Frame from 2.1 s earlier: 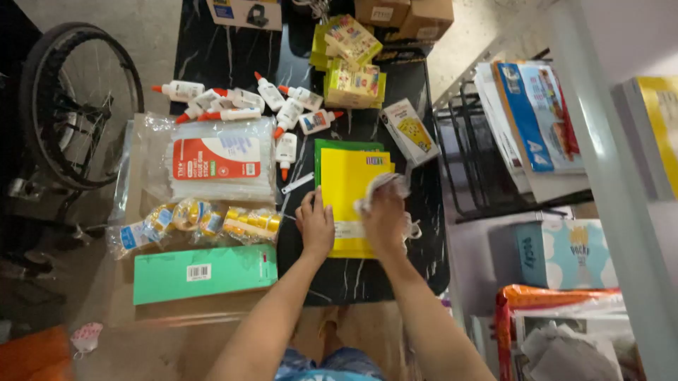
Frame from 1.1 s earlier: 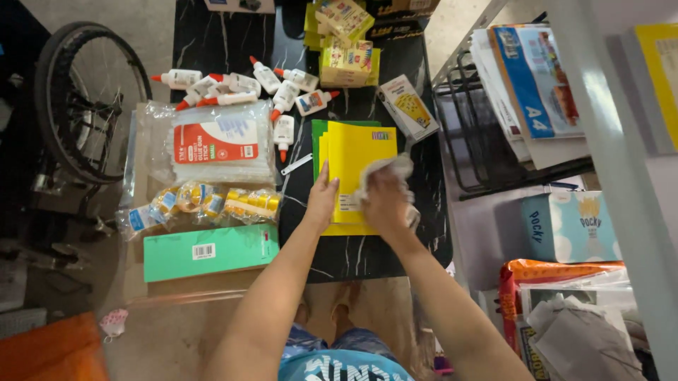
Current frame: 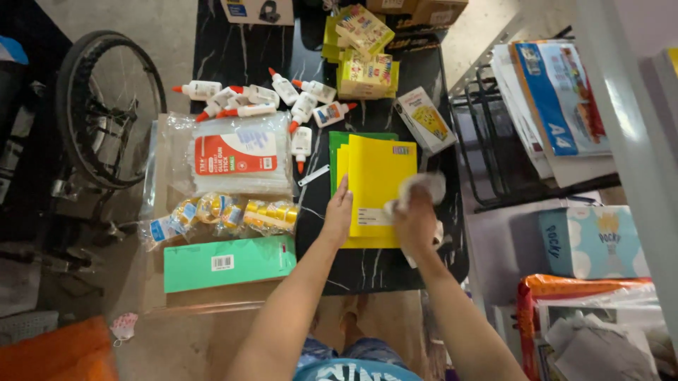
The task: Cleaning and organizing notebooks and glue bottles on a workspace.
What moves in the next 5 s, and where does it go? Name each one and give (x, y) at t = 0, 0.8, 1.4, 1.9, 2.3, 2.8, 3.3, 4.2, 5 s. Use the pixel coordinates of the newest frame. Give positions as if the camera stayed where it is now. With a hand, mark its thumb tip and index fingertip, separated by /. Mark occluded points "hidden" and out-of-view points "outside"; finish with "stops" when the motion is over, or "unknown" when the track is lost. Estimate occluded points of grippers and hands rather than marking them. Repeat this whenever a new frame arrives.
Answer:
white striped cloth: (422, 198) (382, 192) (387, 154) (393, 188) (407, 209) outside outside outside (385, 156)
yellow notebook: (381, 186) (371, 187) (366, 199) (368, 193) (401, 159) outside outside outside hidden
yellow notebook: hidden hidden hidden hidden (397, 206) (397, 206) (397, 206) (397, 206) (372, 190)
left hand: (351, 192)/(348, 177) (351, 183)/(369, 181) (358, 195)/(363, 194) (359, 194)/(361, 193) (392, 184)/(401, 188) (623, 101)/(634, 54) (657, 43)/(661, 33) (404, 111)/(404, 93) (346, 187)/(337, 169)
right hand: (396, 201)/(412, 186) (360, 216)/(379, 181) (364, 150)/(379, 137) (372, 188)/(395, 174) (409, 207)/(399, 213) outside outside (629, 102)/(643, 97) (365, 175)/(365, 154)

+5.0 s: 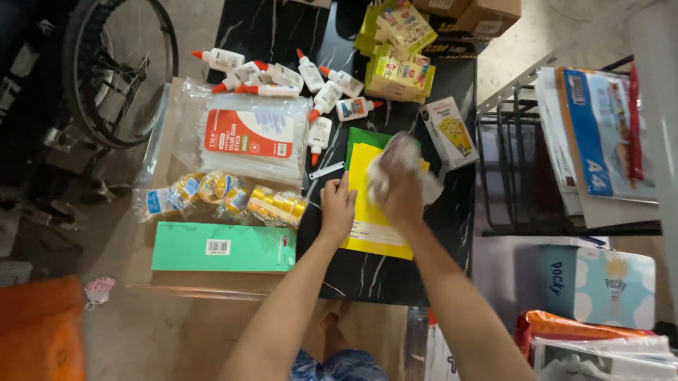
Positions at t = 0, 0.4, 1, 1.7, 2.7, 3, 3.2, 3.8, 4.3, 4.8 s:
white striped cloth: (403, 169) (387, 203) (393, 199) (382, 191) (394, 202) (420, 158) (403, 182) (397, 192) (409, 178) (397, 163)
right hand: (378, 185)/(382, 163) (362, 218)/(368, 194) (370, 222)/(375, 197) (360, 215)/(360, 188) (366, 208)/(383, 189) (396, 161)/(411, 144) (373, 191)/(389, 171) (368, 213)/(378, 184) (386, 190)/(399, 170) (360, 167)/(368, 144)

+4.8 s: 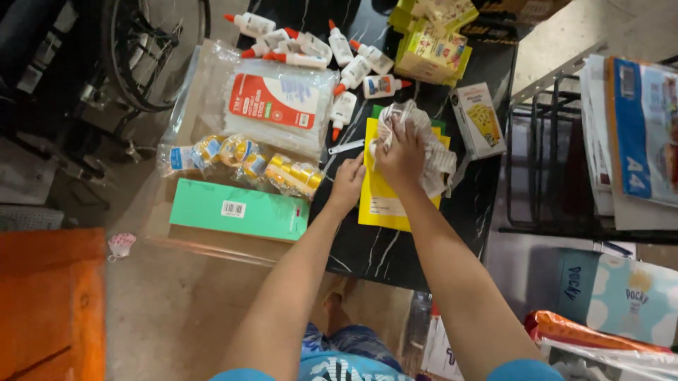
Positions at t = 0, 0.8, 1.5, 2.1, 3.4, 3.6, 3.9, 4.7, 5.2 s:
white striped cloth: (417, 140) (433, 203) (450, 186) (437, 181) (441, 166) (401, 180) (434, 184) (472, 195) (445, 146)
yellow notebook: (403, 177) (399, 178) (446, 150) (409, 167) (403, 175) (403, 160) (434, 142) (414, 172) (410, 172)
left hand: (364, 168)/(365, 153) (361, 168)/(362, 152) (411, 148)/(429, 148) (390, 173)/(391, 159) (383, 178)/(385, 163) (381, 168)/(381, 155) (410, 149)/(424, 158) (384, 169)/(375, 151) (385, 179)/(376, 157)
right hand: (379, 142)/(390, 118) (399, 208)/(416, 187) (451, 188)/(457, 175) (421, 169)/(450, 164) (402, 164)/(413, 141) (370, 193)/(389, 171) (423, 181)/(434, 176) (474, 183)/(483, 177) (410, 148)/(430, 131)

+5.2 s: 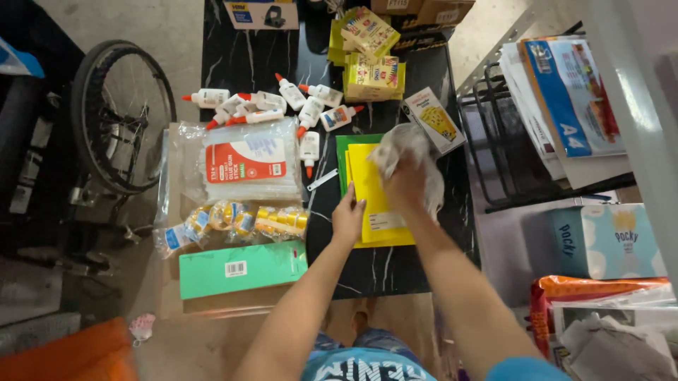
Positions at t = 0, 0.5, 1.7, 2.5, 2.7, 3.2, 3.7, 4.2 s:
white striped cloth: (410, 159) (421, 172) outside outside (611, 118) (397, 178) (384, 146) (378, 147)
yellow notebook: (385, 192) (388, 192) outside outside outside hidden hidden hidden
yellow notebook: (370, 184) (370, 184) (370, 184) (370, 184) (370, 184) (388, 183) stops
left hand: (365, 202)/(352, 184) (365, 197)/(357, 182) outside (506, 45)/(512, 29) (369, 145)/(355, 130) (366, 203)/(356, 172) (360, 197)/(351, 174) (358, 196)/(349, 175)
right hand: (378, 169)/(392, 149) (387, 176)/(406, 157) outside outside (577, 129)/(587, 126) (375, 210)/(380, 183) (362, 168)/(369, 139) (361, 179)/(360, 147)

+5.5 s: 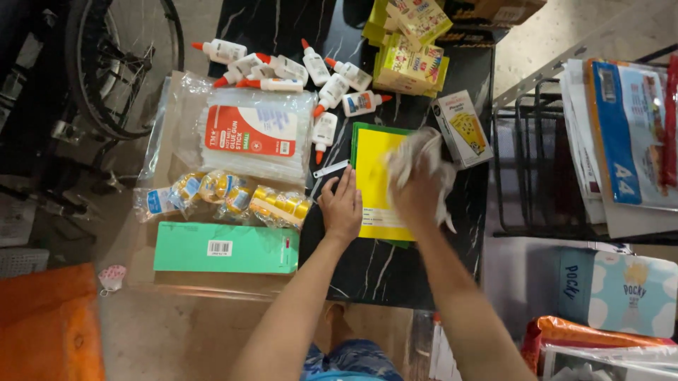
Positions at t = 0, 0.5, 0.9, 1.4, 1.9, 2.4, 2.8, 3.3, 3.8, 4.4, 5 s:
white striped cloth: (422, 164) (383, 146) (424, 150) (430, 165) (391, 143) (420, 165) (432, 221) (480, 233) (442, 232) (387, 212) (398, 201)
yellow notebook: (389, 185) (389, 185) (389, 185) (389, 185) (389, 185) (389, 185) (395, 193) (433, 198) (409, 156) (395, 191) (396, 191)
left hand: (359, 194)/(353, 171) (356, 196)/(352, 173) (357, 194)/(353, 174) (357, 195)/(353, 174) (357, 196)/(353, 177) (357, 197)/(352, 177) (362, 202)/(357, 181) (395, 207)/(389, 186) (401, 187)/(420, 183) (364, 193)/(358, 173) (363, 194)/(360, 170)
right hand: (394, 174)/(416, 154) (355, 163)/(372, 139) (399, 160)/(419, 145) (404, 177)/(423, 159) (365, 150)/(383, 137) (395, 167)/(416, 153) (414, 224)/(438, 221) (477, 223)/(480, 215) (431, 240)/(446, 224) (377, 224)/(381, 209) (364, 218)/(379, 185)

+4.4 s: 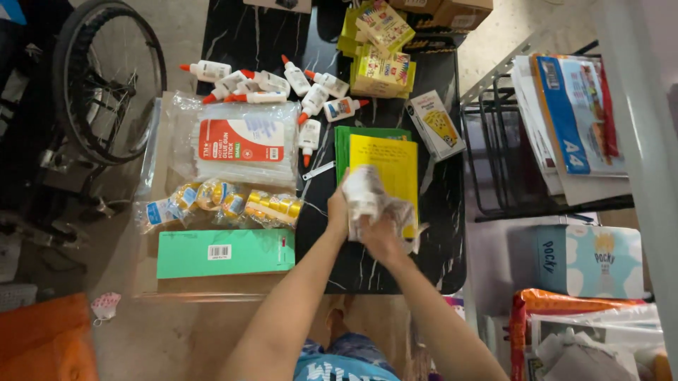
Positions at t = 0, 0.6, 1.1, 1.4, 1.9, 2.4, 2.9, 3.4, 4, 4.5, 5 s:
white striped cloth: (376, 204) (385, 191) (362, 165) (406, 151) (417, 153) (412, 202) (441, 197) (407, 205) (419, 195) (479, 225) outside
yellow notebook: (382, 186) (383, 185) (374, 190) (379, 189) (379, 183) (377, 182) (420, 167) (387, 189) (377, 186) (457, 150) outside
left hand: (354, 189)/(346, 172) (353, 190)/(348, 168) (341, 197)/(344, 191) (349, 186)/(344, 167) (352, 183)/(346, 165) (350, 183)/(346, 165) (397, 172)/(406, 177) (363, 194)/(357, 180) (359, 191)/(349, 177) (414, 146)/(421, 118) outside
right hand: (368, 216)/(371, 202) (355, 211)/(366, 178) (335, 177)/(348, 152) (383, 150)/(403, 135) (391, 157)/(409, 137) (382, 207)/(404, 188) (441, 190)/(446, 176) (389, 216)/(410, 193) (395, 200)/(423, 181) (476, 214)/(483, 198) outside

